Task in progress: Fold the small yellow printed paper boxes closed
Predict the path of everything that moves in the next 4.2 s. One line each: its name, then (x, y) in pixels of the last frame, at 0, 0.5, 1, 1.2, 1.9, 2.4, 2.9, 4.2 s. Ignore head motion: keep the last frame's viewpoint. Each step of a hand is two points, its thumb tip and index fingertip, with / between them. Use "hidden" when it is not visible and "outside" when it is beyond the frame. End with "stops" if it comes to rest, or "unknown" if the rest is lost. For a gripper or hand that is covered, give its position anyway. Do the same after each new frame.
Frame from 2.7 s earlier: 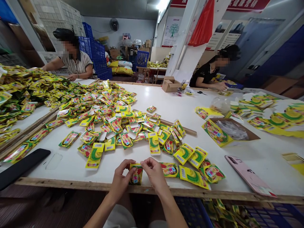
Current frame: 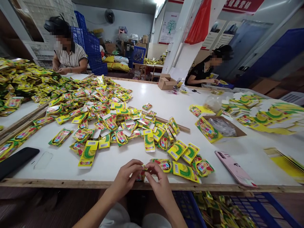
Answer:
small yellow printed paper box: (149, 141) (149, 141) (149, 141) (147, 143) (137, 171) (134, 173) (135, 172) hidden
small yellow printed paper box: hidden hidden hidden hidden (141, 148) (141, 148) (141, 148) (132, 162)
left hand: (139, 171)/(146, 170) (142, 172)/(143, 161) (146, 142)/(157, 140) (146, 150)/(151, 139) (134, 166)/(136, 160) (134, 163)/(137, 160) (134, 160)/(136, 158) (134, 161)/(130, 151)
right hand: (146, 171)/(145, 168) (150, 173)/(145, 169) (213, 197)/(210, 191) (177, 181)/(174, 175) (142, 164)/(140, 159) (139, 162)/(136, 160) (139, 159)/(137, 160) (141, 164)/(141, 159)

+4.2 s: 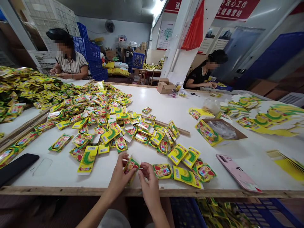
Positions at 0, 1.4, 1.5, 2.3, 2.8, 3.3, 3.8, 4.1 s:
small yellow printed paper box: (132, 167) (132, 177) (133, 177) hidden hidden hidden hidden hidden
small yellow printed paper box: (111, 134) (111, 134) (111, 134) (108, 138) (134, 174) (125, 170) stops
left hand: (134, 167)/(129, 156) (132, 164)/(133, 163) (131, 168)/(133, 165) (118, 143)/(115, 136) (132, 171)/(132, 159) (124, 169)/(128, 160) (126, 163)/(128, 162) (127, 161)/(129, 160)
right hand: (141, 170)/(141, 165) (137, 164)/(136, 164) (137, 166)/(136, 167) (189, 187)/(190, 183) (141, 168)/(141, 162) (135, 163)/(135, 159) (133, 163)/(132, 161) (133, 160)/(133, 160)

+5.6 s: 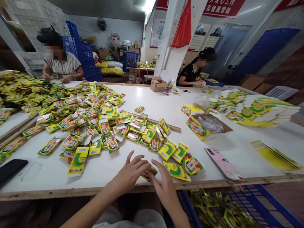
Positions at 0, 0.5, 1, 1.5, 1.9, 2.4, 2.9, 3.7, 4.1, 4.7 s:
small yellow printed paper box: (149, 173) (131, 172) (127, 175) (126, 174) (126, 174) (142, 174) hidden hidden hidden hidden
small yellow printed paper box: (193, 165) (193, 165) (193, 165) (193, 165) (193, 165) (193, 165) (187, 164) (144, 164) (125, 168) (136, 173)
small yellow printed paper box: (177, 171) (177, 171) (177, 171) (177, 171) (177, 171) (177, 171) (177, 171) (132, 170) (103, 169) (103, 169)
small yellow printed paper box: (180, 152) (180, 152) (180, 152) (180, 152) (180, 152) (180, 152) (180, 152) (160, 164) (154, 162) (154, 162)
left hand: (137, 173)/(151, 166) (128, 170)/(129, 159) (124, 165)/(127, 163) (125, 162)/(126, 161) (125, 161)/(126, 163) (123, 170)/(124, 160) (125, 169)/(128, 168) (137, 174)/(138, 162) (121, 162)/(119, 154) (134, 164)/(134, 161)
right hand: (153, 173)/(153, 164) (135, 167)/(134, 162) (130, 164)/(128, 161) (129, 161)/(128, 161) (129, 161)/(129, 162) (150, 168)/(148, 165) (177, 158)/(185, 154) (146, 165)/(150, 156) (131, 165)/(133, 157) (139, 163)/(139, 164)

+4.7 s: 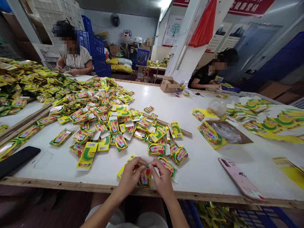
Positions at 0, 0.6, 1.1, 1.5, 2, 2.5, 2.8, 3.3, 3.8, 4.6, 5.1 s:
small yellow printed paper box: (144, 175) (143, 177) (143, 176) (231, 192) hidden hidden hidden hidden hidden hidden hidden
small yellow printed paper box: (123, 170) (123, 170) (123, 170) (135, 164) (140, 175) (137, 175) (136, 175) (135, 176) hidden hidden hidden
small yellow printed paper box: (168, 167) (168, 167) (168, 167) (168, 167) (168, 167) (168, 167) (168, 167) (168, 167) (168, 167) (142, 174) (138, 175)
left hand: (145, 166)/(145, 163) (144, 165)/(144, 163) (143, 167)/(145, 167) (138, 170)/(135, 157) (136, 166)/(136, 161) (136, 166)/(137, 163) (136, 163)/(136, 161) (135, 167)/(137, 165) (135, 165)/(136, 163) (140, 171)/(139, 157) (136, 167)/(138, 163)
right hand: (150, 166)/(150, 167) (148, 166)/(146, 164) (147, 167)/(145, 167) (227, 189)/(228, 187) (143, 167)/(143, 161) (141, 165)/(139, 163) (140, 163)/(139, 163) (140, 166)/(138, 166) unknown

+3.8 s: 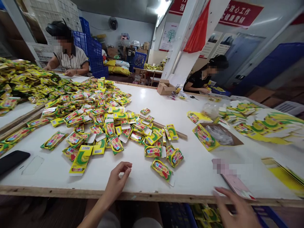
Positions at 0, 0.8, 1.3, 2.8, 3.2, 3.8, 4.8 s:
small yellow printed paper box: (162, 170) (138, 177) (133, 179) (188, 184) hidden hidden hidden
small yellow printed paper box: (116, 144) (116, 144) (116, 144) (116, 144) (122, 152) (133, 178) (132, 179)
left hand: (130, 168)/(132, 166) (135, 174)/(135, 160) (131, 170)/(133, 166) (122, 159)/(119, 150) (122, 154)/(116, 144) (131, 177)/(132, 162) (132, 165)/(134, 166)

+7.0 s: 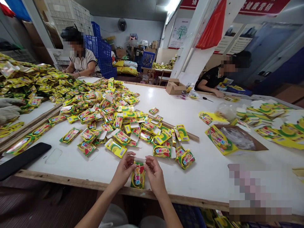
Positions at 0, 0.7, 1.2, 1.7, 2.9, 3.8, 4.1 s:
small yellow printed paper box: (116, 148) (116, 148) (116, 148) (124, 156) (132, 170) (139, 173) (139, 175)
left hand: (138, 164)/(137, 156) (139, 161)/(140, 161) (144, 172)/(143, 163) (123, 160)/(123, 150) (131, 175)/(134, 161) (139, 168)/(135, 155) (139, 168)/(138, 162)
right hand: (145, 163)/(145, 158) (142, 161)/(142, 163) (142, 168)/(142, 162) (204, 188)/(206, 182) (136, 179)/(134, 176) (144, 170)/(145, 162) (143, 168)/(143, 162)

